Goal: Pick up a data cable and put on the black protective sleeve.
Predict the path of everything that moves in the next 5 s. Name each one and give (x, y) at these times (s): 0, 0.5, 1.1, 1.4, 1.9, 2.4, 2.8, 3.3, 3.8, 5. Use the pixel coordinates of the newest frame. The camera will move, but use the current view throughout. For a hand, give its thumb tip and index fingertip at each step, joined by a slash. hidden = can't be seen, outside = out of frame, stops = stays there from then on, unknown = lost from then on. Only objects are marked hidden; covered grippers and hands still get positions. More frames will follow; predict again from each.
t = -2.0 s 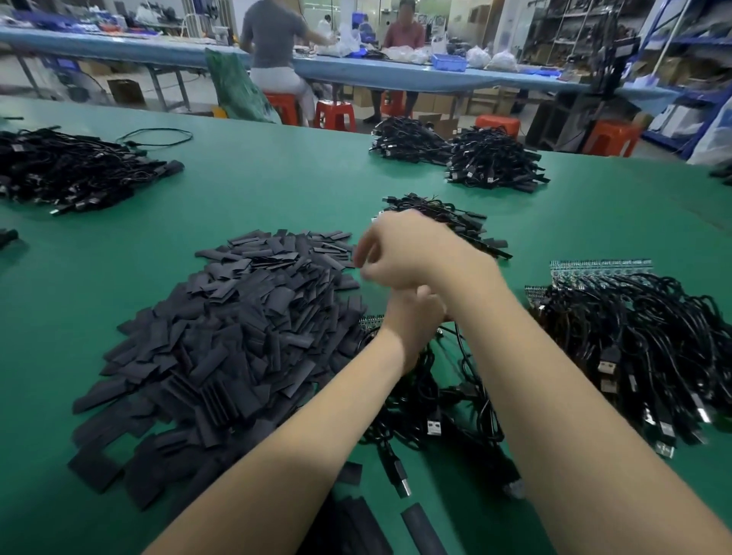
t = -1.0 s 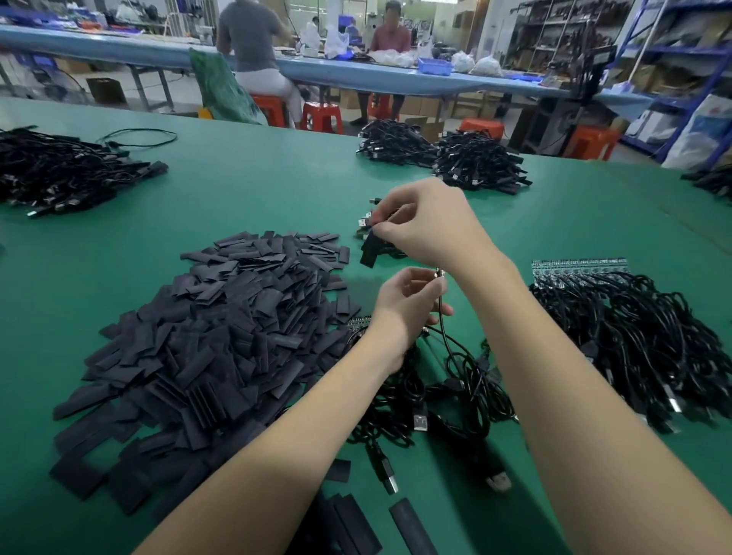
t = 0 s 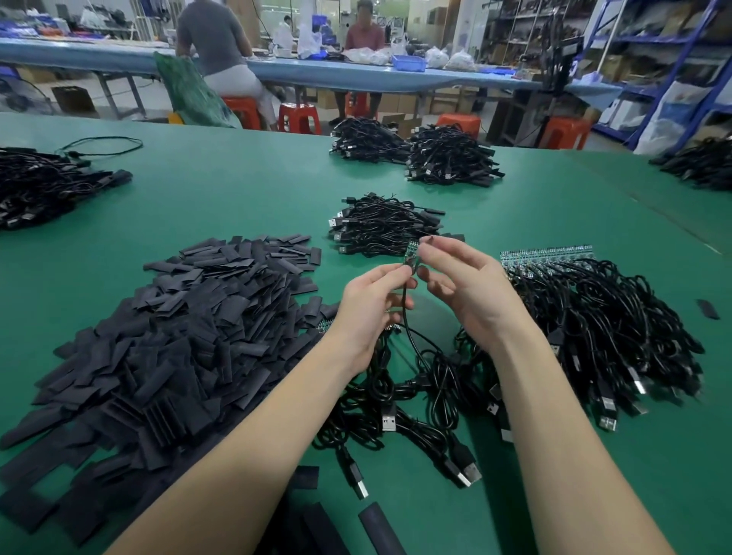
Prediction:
black protective sleeve: (415, 247) (454, 247) (472, 235) (470, 238) (461, 266) (448, 269) (453, 254) (453, 256) (456, 255) (446, 258)
left hand: (408, 271)/(416, 270) (415, 273)/(424, 274) (428, 280)/(439, 287) (430, 284)/(437, 292) (420, 298)/(424, 304) (417, 298)/(422, 306) (422, 279)/(421, 273) (422, 284)/(425, 275) (423, 279)/(430, 265) (425, 283)/(428, 275)
right hand: (419, 249)/(422, 242) (438, 264)/(459, 265) (457, 246)/(459, 233) (457, 252)/(457, 236) (458, 280)/(449, 262) (437, 282)/(435, 263) (447, 261)/(443, 248) (446, 256)/(441, 251) (449, 258)/(449, 244) (440, 255)/(441, 251)

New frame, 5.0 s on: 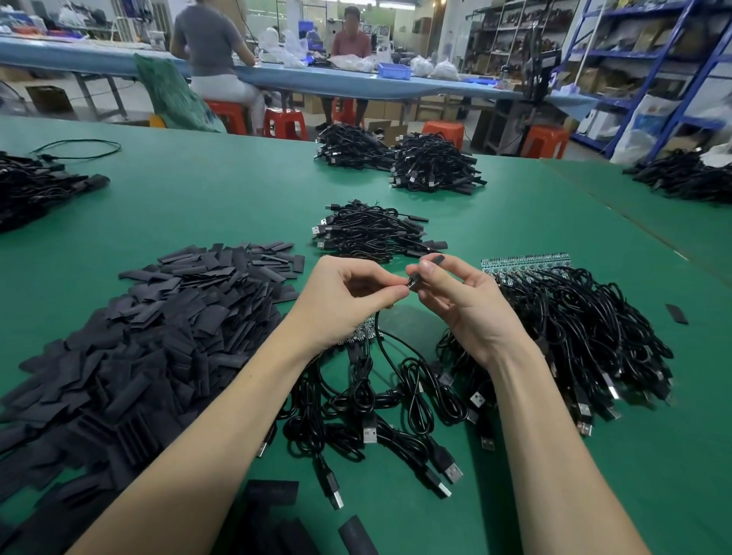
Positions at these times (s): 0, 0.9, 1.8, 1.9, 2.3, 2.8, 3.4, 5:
black USB data cable: (416, 392) (415, 386) (393, 307) (376, 276) (394, 223) hidden hidden hidden
black protective sleeve: (427, 268) (408, 266) (470, 250) (463, 252) (421, 218) hidden hidden hidden
black USB data cable: hidden hidden (442, 396) (442, 396) (442, 396) (440, 384) (441, 377) (428, 360)
bunch of USB cables on a circuit board strip: (332, 412) (332, 412) (332, 412) (332, 412) (332, 412) (329, 408) (324, 408) (344, 422)
left hand: (406, 293)/(409, 284) (403, 286)/(397, 274) (408, 267)/(407, 258) (407, 236)/(410, 231) (390, 217)/(395, 217) (380, 248)/(383, 249) (383, 287)/(379, 291) (409, 283)/(400, 274)
right hand: (421, 265)/(421, 262) (410, 258)/(412, 240) (481, 232)/(493, 236) (471, 241)/(497, 245) (459, 253)/(464, 251) (370, 338)/(381, 334) (380, 286)/(382, 292) (415, 225)/(422, 234)

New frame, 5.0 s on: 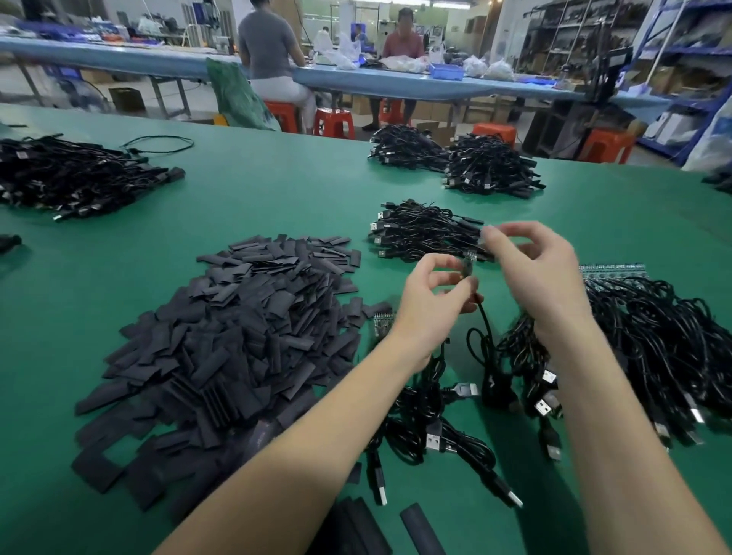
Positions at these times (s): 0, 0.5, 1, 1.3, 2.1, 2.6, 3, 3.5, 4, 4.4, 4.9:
black USB data cable: (489, 360) (487, 368) (485, 376) (485, 367) (481, 366) (479, 369) (472, 370) (475, 351) (472, 350) stops
black protective sleeve: hidden hidden hidden (513, 245) (511, 251) (512, 262) (500, 278) (501, 274) (499, 264) (487, 274) (479, 270)
right hand: (485, 224)/(490, 234) (347, 308)/(370, 290) (409, 224)/(417, 223) (509, 235)/(506, 237) (503, 244)/(502, 243) (504, 262)/(506, 254) (493, 274)/(493, 269) (510, 259)/(499, 264) (506, 251)/(493, 260) (490, 259)/(481, 268) (485, 255)/(482, 246)

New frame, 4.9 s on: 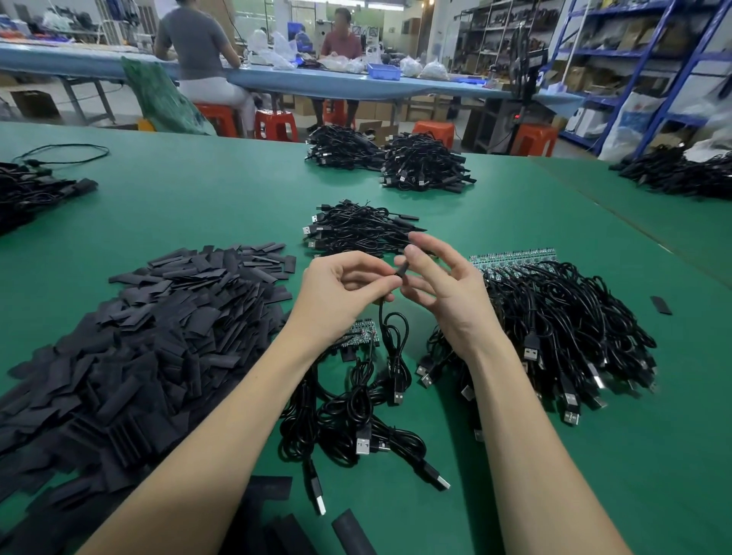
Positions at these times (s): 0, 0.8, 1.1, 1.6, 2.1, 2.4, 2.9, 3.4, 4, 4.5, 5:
black USB data cable: (395, 346) (399, 343) (417, 305) (371, 207) hidden hidden hidden hidden hidden hidden hidden
black protective sleeve: (404, 267) (405, 265) (453, 240) hidden hidden hidden hidden hidden hidden hidden hidden
black USB data cable: hidden hidden (357, 397) (357, 397) (357, 402) (356, 401) (360, 396) (375, 385) (366, 353) (360, 357) (356, 359)
bunch of USB cables on a circuit board strip: (329, 415) (329, 415) (329, 415) (329, 415) (320, 408) (318, 409) (308, 411) (301, 412) (330, 424) stops
left hand: (398, 283)/(393, 275) (408, 286)/(394, 276) (418, 303)/(413, 294) (361, 192)/(367, 189) (363, 255)/(366, 253) (365, 279)/(355, 282) (365, 303)/(364, 291) (368, 306)/(360, 293) (398, 279)/(395, 273) unknown
right hand: (407, 252)/(405, 243) (411, 253)/(413, 247) (459, 230)/(464, 230) (445, 248)/(440, 248) (368, 310)/(374, 319) (349, 309)/(361, 310) (370, 300)/(368, 299) (380, 291)/(388, 285) (395, 249)/(399, 253) (291, 312)/(270, 306) (304, 231)/(319, 232)

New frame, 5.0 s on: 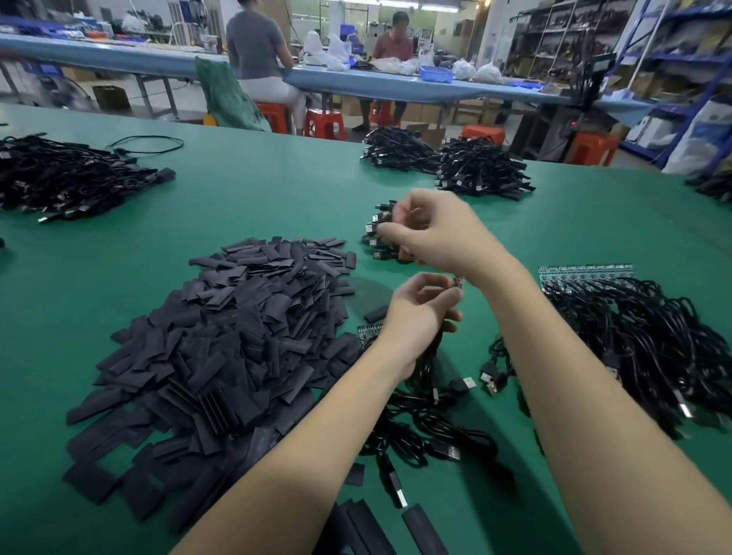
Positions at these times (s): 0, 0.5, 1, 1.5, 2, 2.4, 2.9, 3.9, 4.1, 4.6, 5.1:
black USB data cable: (428, 358) (440, 351) (444, 348) (441, 354) (448, 354) (444, 347) (434, 347) (432, 346) (431, 342) stops
black protective sleeve: hidden (506, 239) (518, 243) (520, 268) (524, 276) (506, 269) (494, 266) (481, 270) (466, 274) (470, 263) (468, 263)
left hand: (453, 293)/(453, 287) (471, 295)/(473, 286) (471, 295)/(477, 286) (479, 312)/(487, 302) (481, 317)/(488, 308) (470, 308)/(478, 298) (468, 300)/(469, 282) (464, 295)/(456, 287) (460, 288)/(451, 282) (458, 288)/(451, 282) (455, 284)/(446, 279)
right hand: (381, 229)/(397, 230) (493, 246)/(498, 238) (505, 246)/(514, 238) (523, 273)/(511, 261) (528, 285)/(516, 269) (503, 279)/(499, 264) (490, 268)/(488, 264) (476, 273)/(470, 274) (468, 266)/(473, 245) (466, 265)/(468, 248) (462, 261)/(469, 246)

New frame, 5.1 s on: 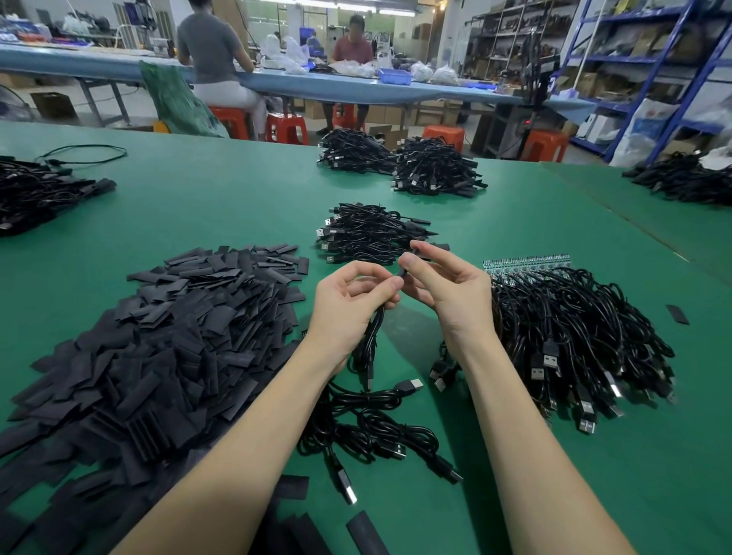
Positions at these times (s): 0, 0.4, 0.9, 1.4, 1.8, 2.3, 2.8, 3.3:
black USB data cable: (366, 344) (366, 343) (415, 281) (386, 239) hidden hidden hidden hidden
black protective sleeve: (409, 263) (412, 261) (470, 238) hidden hidden hidden hidden hidden
bunch of USB cables on a circuit board strip: (342, 423) (342, 423) (342, 423) (342, 423) (342, 423) (323, 411) (316, 401) (317, 408)
left hand: (398, 285)/(390, 281) (399, 284)/(391, 280) (406, 297)/(406, 284) (368, 243)/(375, 237) (372, 259)/(367, 248) (353, 261)/(350, 264) (381, 290)/(376, 282) (382, 298)/(389, 289)
right hand: (404, 262)/(410, 246) (406, 261)/(412, 247) (469, 233)/(479, 228) (456, 243)/(471, 242) (428, 265)/(426, 265) (344, 307)/(352, 315) (375, 287)/(375, 280) (384, 291)/(390, 294)

